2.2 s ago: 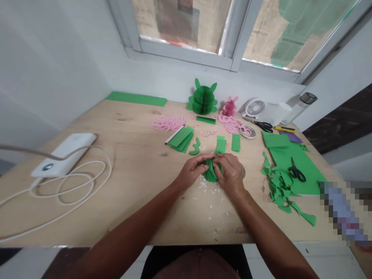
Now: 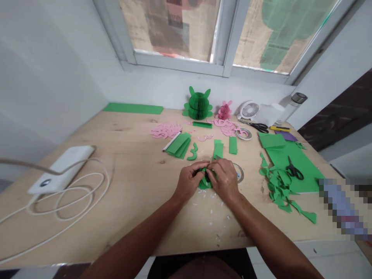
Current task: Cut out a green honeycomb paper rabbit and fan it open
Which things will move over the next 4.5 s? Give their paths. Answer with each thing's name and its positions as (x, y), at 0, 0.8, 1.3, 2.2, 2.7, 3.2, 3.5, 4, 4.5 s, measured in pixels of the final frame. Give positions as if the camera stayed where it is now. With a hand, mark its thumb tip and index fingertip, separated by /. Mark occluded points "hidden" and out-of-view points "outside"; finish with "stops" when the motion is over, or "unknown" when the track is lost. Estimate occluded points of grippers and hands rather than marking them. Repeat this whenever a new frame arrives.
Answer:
left hand: (206, 174)/(212, 167) (206, 171)/(210, 167) (205, 171)/(209, 166) (206, 171)/(210, 168) (205, 170)/(209, 167) (205, 169)/(206, 168) (206, 169)/(206, 168) (207, 171)/(205, 163) (207, 171)/(208, 168)

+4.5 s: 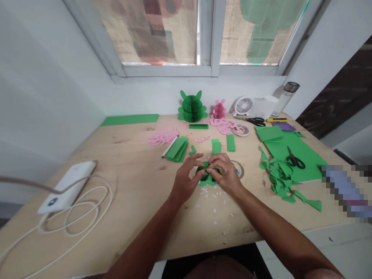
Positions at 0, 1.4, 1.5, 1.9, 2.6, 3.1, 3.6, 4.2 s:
green honeycomb paper cutout: (206, 174) (203, 164) (203, 165) (205, 166) stops
left hand: (205, 171)/(205, 168) (192, 162)/(188, 162) (192, 162)/(189, 163) (195, 164)/(194, 160) (205, 174)/(207, 172) stops
right hand: (207, 170)/(209, 172) (205, 173)/(211, 148) (205, 174)/(210, 149) (206, 171)/(209, 154) (203, 176)/(203, 158) stops

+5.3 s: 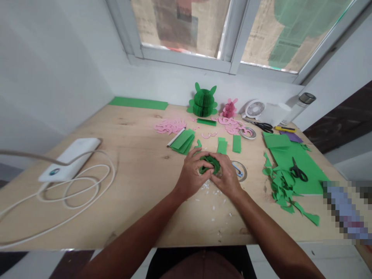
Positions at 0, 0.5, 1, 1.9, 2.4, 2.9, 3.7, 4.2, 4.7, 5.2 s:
green honeycomb paper cutout: (209, 165) (209, 165) (210, 165) (209, 165) (209, 165) (210, 165) (210, 165) (219, 159) stops
left hand: (209, 169)/(213, 170) (208, 168)/(212, 170) (209, 170)/(213, 170) (210, 169)/(212, 170) (207, 169)/(212, 171) (210, 169)/(213, 170) (207, 169)/(210, 172) (206, 166)/(205, 171) (212, 170)/(206, 145) (210, 166)/(208, 153)
right hand: (208, 171)/(209, 155) (208, 172)/(208, 155) (209, 172)/(209, 155) (208, 172)/(209, 155) (207, 173)/(208, 156) (208, 172)/(209, 155) (207, 172)/(209, 155) (213, 165)/(222, 148) (220, 165)/(224, 147) (219, 169)/(223, 148)

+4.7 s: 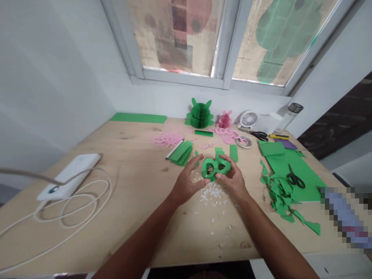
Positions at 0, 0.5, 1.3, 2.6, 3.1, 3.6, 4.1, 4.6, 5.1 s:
green honeycomb paper cutout: (216, 168) (215, 169) (210, 178) (200, 170) (199, 171) (199, 172) (198, 172) stops
left hand: (209, 180)/(203, 156) (207, 177)/(205, 164) (205, 175)/(202, 173) (204, 173)/(199, 164) (206, 171)/(200, 165) (206, 172)/(200, 164) (207, 172)/(201, 164) (203, 173)/(204, 161) (200, 170)/(204, 161)
right hand: (216, 175)/(220, 157) (216, 179)/(219, 158) (217, 185)/(212, 160) (207, 179)/(209, 162) (209, 176)/(211, 163) (212, 175)/(211, 171) (211, 177)/(207, 175) (208, 180)/(204, 178) (204, 187)/(204, 180)

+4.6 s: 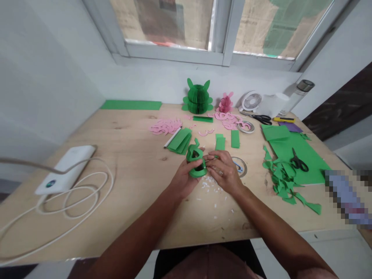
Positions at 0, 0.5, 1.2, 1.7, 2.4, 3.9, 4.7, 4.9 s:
left hand: (203, 161)/(204, 149) (200, 159)/(204, 149) (202, 161)/(206, 149) (203, 161)/(207, 149) (207, 165)/(204, 148) (209, 165)/(201, 149) (204, 160)/(197, 144) (204, 160)/(196, 144)
right hand: (209, 168)/(205, 167) (205, 175)/(205, 169) (205, 178)/(205, 171) (205, 178)/(208, 177) (213, 168)/(211, 167) (214, 165)/(215, 167) (215, 162)/(216, 164) (214, 162)/(216, 164)

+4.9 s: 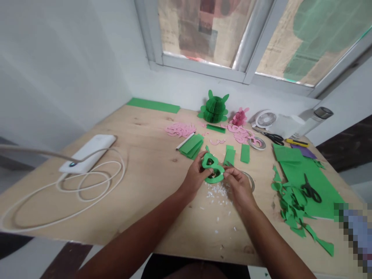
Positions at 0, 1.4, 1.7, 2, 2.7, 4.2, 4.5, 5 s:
left hand: (214, 170)/(208, 152) (218, 173)/(219, 176) (217, 173)/(218, 176) (215, 172)/(218, 175) (218, 172)/(219, 174) (214, 172)/(215, 175) (217, 172)/(217, 174) (218, 173)/(216, 177)

